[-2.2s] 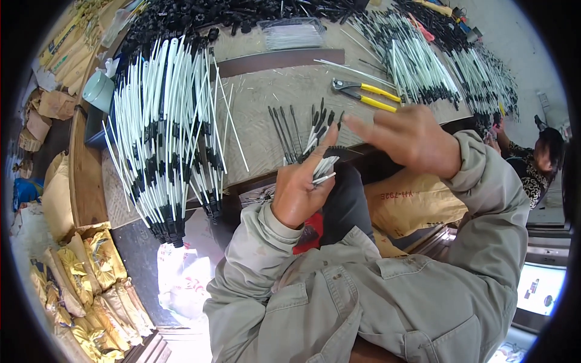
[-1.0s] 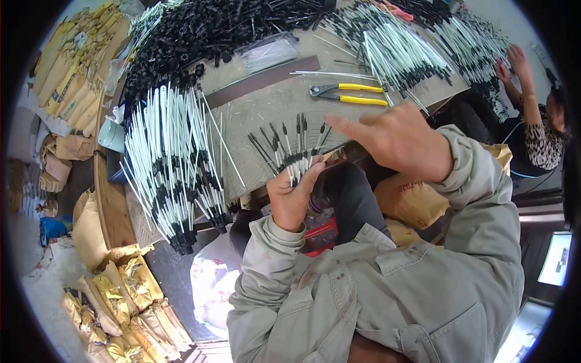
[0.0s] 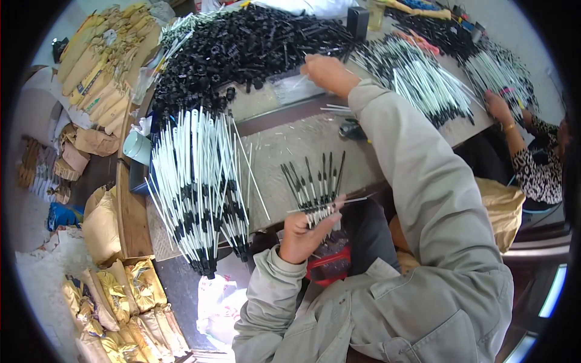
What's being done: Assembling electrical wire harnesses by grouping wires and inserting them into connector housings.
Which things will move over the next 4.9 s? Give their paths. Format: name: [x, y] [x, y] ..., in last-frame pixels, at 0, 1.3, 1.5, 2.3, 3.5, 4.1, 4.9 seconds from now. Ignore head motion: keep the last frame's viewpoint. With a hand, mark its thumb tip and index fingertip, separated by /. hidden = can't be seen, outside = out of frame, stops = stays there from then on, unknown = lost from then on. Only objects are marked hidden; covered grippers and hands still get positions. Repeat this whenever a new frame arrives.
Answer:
bundle of white rods with black tips: [316, 195] [312, 198] [314, 198] [313, 201] [310, 201] [310, 205] [309, 209]
thin metal wire: hidden hidden [340, 158] [339, 165] [324, 173] [315, 175] [315, 176]
left hand: [333, 219]/[337, 205] [326, 209]/[330, 198] [326, 211]/[330, 200] [328, 215]/[332, 204] [325, 217]/[331, 205] [328, 218]/[333, 206] [328, 222]/[333, 209]
right hand: [308, 76]/[308, 75] [349, 157]/[339, 153] [360, 162]/[345, 156] [353, 166]/[348, 163] [338, 179]/[320, 176] [330, 181]/[331, 174] [329, 177]/[324, 171]

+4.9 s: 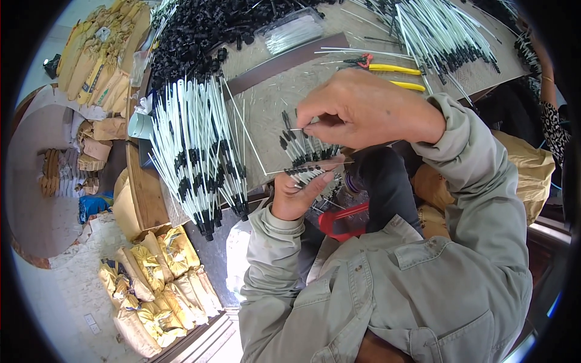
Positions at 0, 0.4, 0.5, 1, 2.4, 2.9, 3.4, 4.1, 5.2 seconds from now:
bundle of white rods with black tips: [307, 163] [305, 167] [306, 166] [305, 167] [303, 172] [303, 171] [303, 171] [304, 176] [311, 163]
thin metal wire: [298, 129] [289, 135] [290, 134] [291, 134] [281, 141] [279, 136] [280, 138] [278, 145] [306, 159]
left hand: [328, 177]/[334, 163] [325, 177]/[331, 166] [325, 178]/[332, 166] [326, 179]/[333, 166] [321, 183]/[311, 169] [324, 185]/[316, 171] [324, 185]/[314, 169] [322, 189]/[312, 171] [327, 194]/[339, 177]
right hand: [313, 128]/[309, 121] [306, 138]/[294, 129] [306, 137]/[296, 128] [304, 136]/[300, 129] [298, 143]/[284, 138] [298, 139]/[293, 134] [292, 145]/[279, 138] [292, 152]/[284, 145] [323, 159]/[291, 143]

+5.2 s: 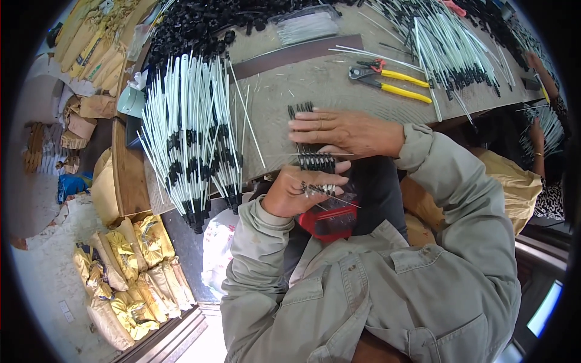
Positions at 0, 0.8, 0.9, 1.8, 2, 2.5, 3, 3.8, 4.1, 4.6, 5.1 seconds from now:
bundle of white rods with black tips: [313, 159] [319, 175] [318, 175] [338, 164] [343, 164] [338, 163] [337, 165] [345, 163] [345, 162] [344, 166] [333, 165]
thin metal wire: [309, 154] [309, 168] [306, 167] hidden hidden hidden hidden hidden hidden hidden hidden
left hand: [326, 192]/[342, 176] [302, 221]/[288, 176] [305, 215]/[292, 167] [320, 185]/[337, 137] [321, 185]/[339, 134] [324, 183]/[339, 131] [340, 186]/[341, 133] [330, 185]/[349, 137] [328, 187]/[349, 136] [342, 193]/[349, 136] [344, 179]/[344, 136]
right hand: [325, 156]/[295, 136] [313, 139]/[291, 111] [312, 136]/[291, 108] [303, 17]/[308, 18] [306, 13]/[311, 14] [338, 95]/[331, 93] [346, 99]/[339, 97] [342, 99]/[340, 92] [336, 100]/[332, 93] [395, 151]/[381, 139] [339, 201]/[342, 196]

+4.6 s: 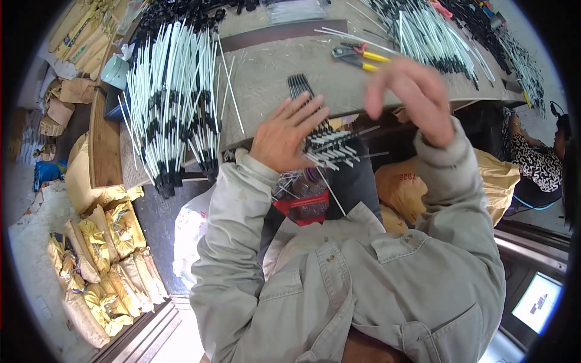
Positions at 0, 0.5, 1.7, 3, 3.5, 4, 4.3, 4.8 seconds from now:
bundle of white rods with black tips: [322, 138] [312, 133] [318, 120] [366, 184] [374, 183] [374, 179] [378, 177] [380, 174]
left hand: [320, 165]/[328, 108] [322, 153]/[323, 109] [319, 149]/[320, 120] [261, 73]/[235, 63] [259, 71]/[226, 66] [337, 44]/[321, 45] [238, 15]/[231, 13] [246, 12]/[242, 5]
right hand: [376, 104]/[362, 97] [318, 165]/[322, 158] [316, 145]/[303, 129] [370, 144]/[356, 135] [382, 148]/[367, 135] [378, 150]/[366, 140] [377, 158]/[365, 148] [374, 163]/[361, 153]

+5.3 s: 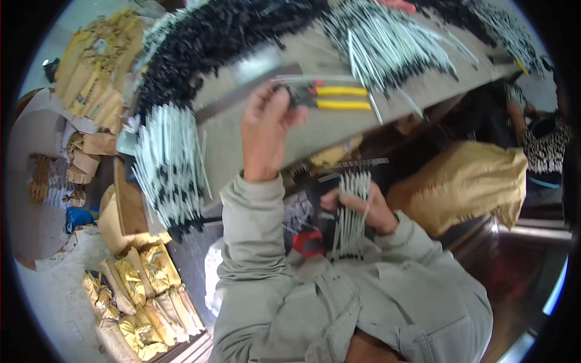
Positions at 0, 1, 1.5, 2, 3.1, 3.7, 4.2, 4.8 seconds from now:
bundle of white rods with black tips: [352, 211] [318, 227] [316, 225] [315, 227] [317, 226] [317, 228] [321, 230] [316, 234]
black plastic ring hub: [283, 93] [280, 192] [278, 186] [279, 189] [281, 193] [283, 192] [283, 198] [276, 202]
left hand: [272, 95]/[271, 86] [264, 190]/[274, 182] [261, 188]/[275, 177] [264, 189]/[276, 178] [264, 192]/[280, 178] [287, 212]/[273, 186] [293, 219]/[277, 192] [276, 215]/[272, 194]
right hand: [342, 198]/[332, 197] [304, 221]/[294, 216] [303, 219]/[293, 215] [301, 222]/[291, 213] [302, 222]/[292, 211] [303, 227]/[294, 211] [305, 231]/[297, 215] [304, 233]/[294, 206]

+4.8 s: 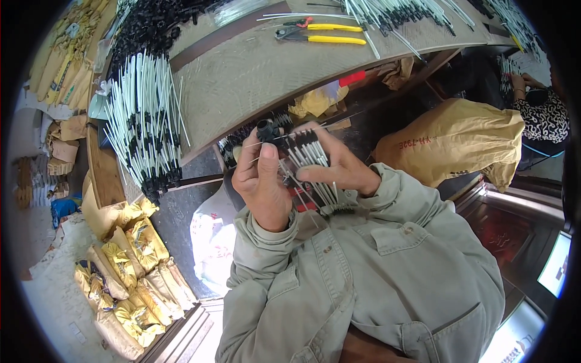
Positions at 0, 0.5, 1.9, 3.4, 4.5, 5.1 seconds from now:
bundle of white rods with black tips: [316, 169] [316, 175] [312, 177] [315, 186] [317, 172] [297, 169]
black plastic ring hub: [268, 132] [271, 135] [268, 147] [282, 170] [303, 155] [260, 143]
left hand: [269, 146]/[263, 124] [268, 152]/[264, 127] [253, 157]/[262, 134] [268, 181]/[282, 158] [284, 155]/[293, 114] [265, 150]/[260, 133]
right hand: [301, 169]/[288, 138] [331, 125]/[325, 125] [292, 167]/[286, 150] [316, 179]/[299, 166] [318, 193]/[325, 175] [286, 164]/[289, 155]

